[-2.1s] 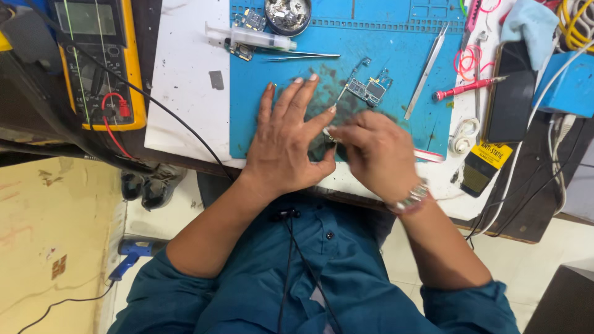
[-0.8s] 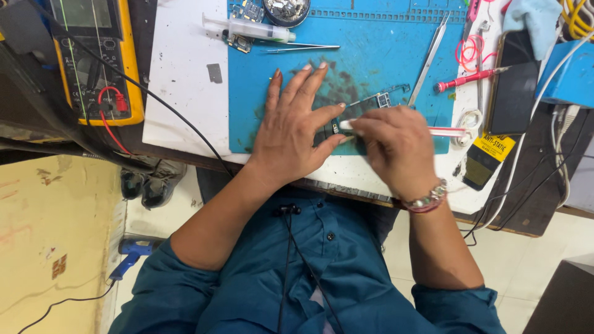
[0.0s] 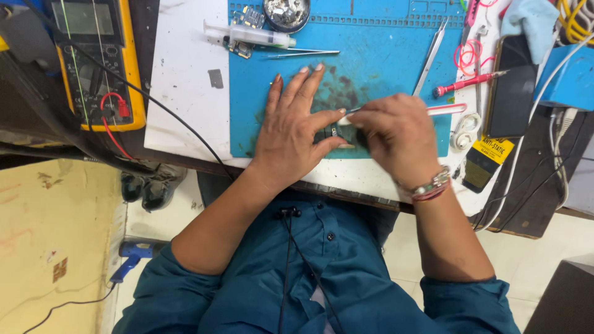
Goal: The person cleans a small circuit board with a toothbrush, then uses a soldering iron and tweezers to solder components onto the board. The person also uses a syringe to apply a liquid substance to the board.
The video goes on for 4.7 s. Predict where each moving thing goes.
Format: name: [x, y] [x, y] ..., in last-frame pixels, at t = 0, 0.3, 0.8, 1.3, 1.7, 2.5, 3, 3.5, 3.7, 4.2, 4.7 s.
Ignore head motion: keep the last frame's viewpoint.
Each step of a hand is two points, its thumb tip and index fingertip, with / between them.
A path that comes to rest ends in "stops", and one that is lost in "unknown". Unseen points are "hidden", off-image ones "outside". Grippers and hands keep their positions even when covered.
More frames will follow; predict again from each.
small phone circuit board: [332, 132] [334, 131] [370, 105] [378, 110] [384, 113] [384, 115] [384, 114] [385, 113] [385, 112] [383, 108] [388, 98]
red and white toothbrush: [404, 114] [405, 115] [403, 129] [382, 134] [361, 143] [359, 142] [357, 140] [357, 139] [356, 140] [357, 140] [401, 138]
left hand: [345, 145]/[341, 112] [345, 146]/[342, 113] [344, 146]/[339, 113] [339, 138]/[332, 105] [333, 155]/[329, 132] [331, 151]/[330, 129] [331, 153]/[331, 129] [331, 153]/[331, 130] [331, 154]/[331, 129] [330, 151]/[331, 128] [332, 127]/[352, 98]
right hand: [367, 125]/[353, 120] [368, 123]/[353, 117] [364, 130]/[351, 124] [379, 127]/[379, 120] [350, 138]/[351, 129] [347, 140]/[346, 133] [347, 133]/[347, 128] [347, 130]/[349, 124] [346, 129]/[348, 128] [345, 131]/[346, 128] [397, 132]/[405, 125]

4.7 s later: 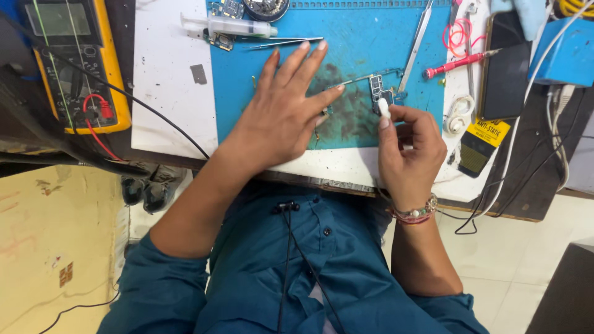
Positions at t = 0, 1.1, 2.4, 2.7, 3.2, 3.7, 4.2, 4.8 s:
small phone circuit board: [375, 86] [343, 58] stops
red and white toothbrush: [390, 125] [358, 137] [495, 72] stops
pink utility knife: hidden hidden [500, 69] [479, 115] [362, 129] [354, 120] stops
left hand: [321, 119]/[339, 88] [328, 128]/[330, 110] [324, 142]/[320, 132] [325, 144]/[321, 132] [327, 145]/[326, 126] stops
right hand: [386, 120]/[394, 112] [347, 135]/[349, 130] [572, 78]/[537, 72] [525, 66]/[477, 83] [346, 134]/[356, 127] [348, 122]/[348, 116] stops

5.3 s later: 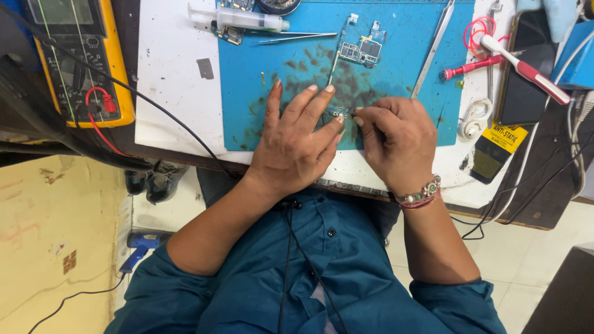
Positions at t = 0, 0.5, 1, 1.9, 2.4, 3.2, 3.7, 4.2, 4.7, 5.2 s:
pink utility knife: [376, 122] [375, 124] [373, 124] [373, 123] [372, 123] [373, 122] [373, 122] [373, 126] [520, 91] [520, 91]
silver metal tweezers: [432, 49] [432, 49] [432, 49] [432, 49] [432, 49] [432, 49] [432, 49] [432, 49] [439, 28] [456, 99]
right hand: [359, 117]/[361, 112] [361, 121]/[361, 115] [358, 122]/[358, 117] [359, 121]/[360, 116] [356, 122]/[357, 115] [359, 122]/[362, 115] [358, 120]/[361, 116] [358, 126]/[359, 125] [429, 51]/[435, 42] [437, 92]/[443, 83]

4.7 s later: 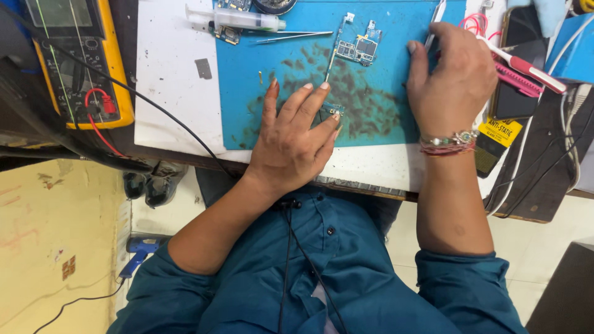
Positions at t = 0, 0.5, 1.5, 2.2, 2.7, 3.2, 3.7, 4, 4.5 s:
small phone circuit board: [354, 51] [354, 50] [356, 50] [356, 51] [375, 81] [369, 88] [368, 88] [366, 83] [367, 83]
silver metal tweezers: [434, 26] [453, 97] [387, 152] [389, 148] [405, 141] [377, 126] [369, 128] stops
left hand: [334, 135]/[335, 119] [334, 135]/[334, 119] [335, 136]/[336, 118] [336, 135]/[338, 118] [325, 106]/[344, 61] [307, 129]/[301, 104] [309, 128]/[305, 100] [307, 121]/[304, 95] [308, 120]/[305, 95]
right hand: [425, 50]/[432, 40] [434, 90]/[440, 81] [365, 134]/[366, 129] [364, 132]/[366, 124] [386, 126]/[392, 111] [346, 113]/[347, 102] [340, 113]/[340, 104] [339, 115]/[336, 105] [338, 111]/[336, 102]

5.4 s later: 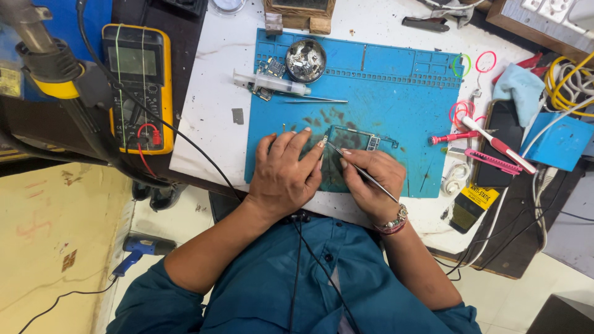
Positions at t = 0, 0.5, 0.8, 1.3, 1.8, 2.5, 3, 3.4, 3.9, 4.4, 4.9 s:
small phone circuit board: [371, 141] [371, 141] [371, 141] [371, 141] [373, 153] [376, 153] [369, 161] [365, 156] [348, 178] [349, 174] [352, 168]
red and white toothbrush: [497, 145] [497, 145] [497, 145] [497, 145] [497, 145] [372, 180] [347, 182] [344, 170] [381, 182] [391, 160] [385, 150]
silver metal tweezers: [366, 173] [364, 171] [362, 170] [365, 176] [422, 162] stops
left hand: [320, 164]/[320, 143] [319, 163]/[320, 142] [319, 163]/[319, 143] [319, 163]/[320, 141] [320, 169]/[320, 145] [324, 164]/[328, 143] [320, 167]/[324, 139] [316, 170]/[320, 132] [336, 143]/[341, 126] [361, 191]/[357, 152] [361, 185]/[356, 148]
right hand: [345, 161]/[344, 155] [346, 161]/[345, 154] [344, 160]/[343, 153] [346, 160]/[346, 156] [448, 125]/[454, 123] [365, 185]/[367, 166] [340, 194]/[333, 168] [337, 182]/[330, 158] [373, 192]/[377, 172] [387, 165]/[382, 155] [380, 153]/[372, 147]

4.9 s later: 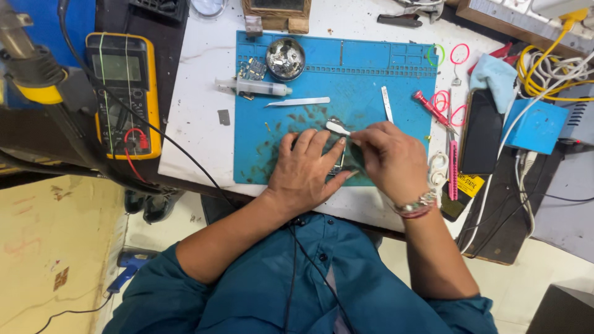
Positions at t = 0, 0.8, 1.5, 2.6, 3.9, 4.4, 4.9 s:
small phone circuit board: [339, 160] [339, 159] [307, 128] [290, 129] [317, 149] [324, 155] [326, 149]
red and white toothbrush: [369, 141] [366, 141] [401, 163] [370, 163] [379, 168] [359, 161] [364, 173]
left hand: [349, 175]/[341, 141] [346, 173]/[341, 140] [313, 169]/[331, 153] [336, 173]/[342, 153] [313, 167]/[312, 122] [322, 171]/[323, 126] [322, 171]/[320, 130]
right hand: [364, 143]/[356, 138] [359, 140]/[351, 137] [392, 158]/[396, 149] [361, 165]/[354, 151] [366, 163]/[367, 154] [348, 163]/[341, 154] [357, 175]/[348, 171]

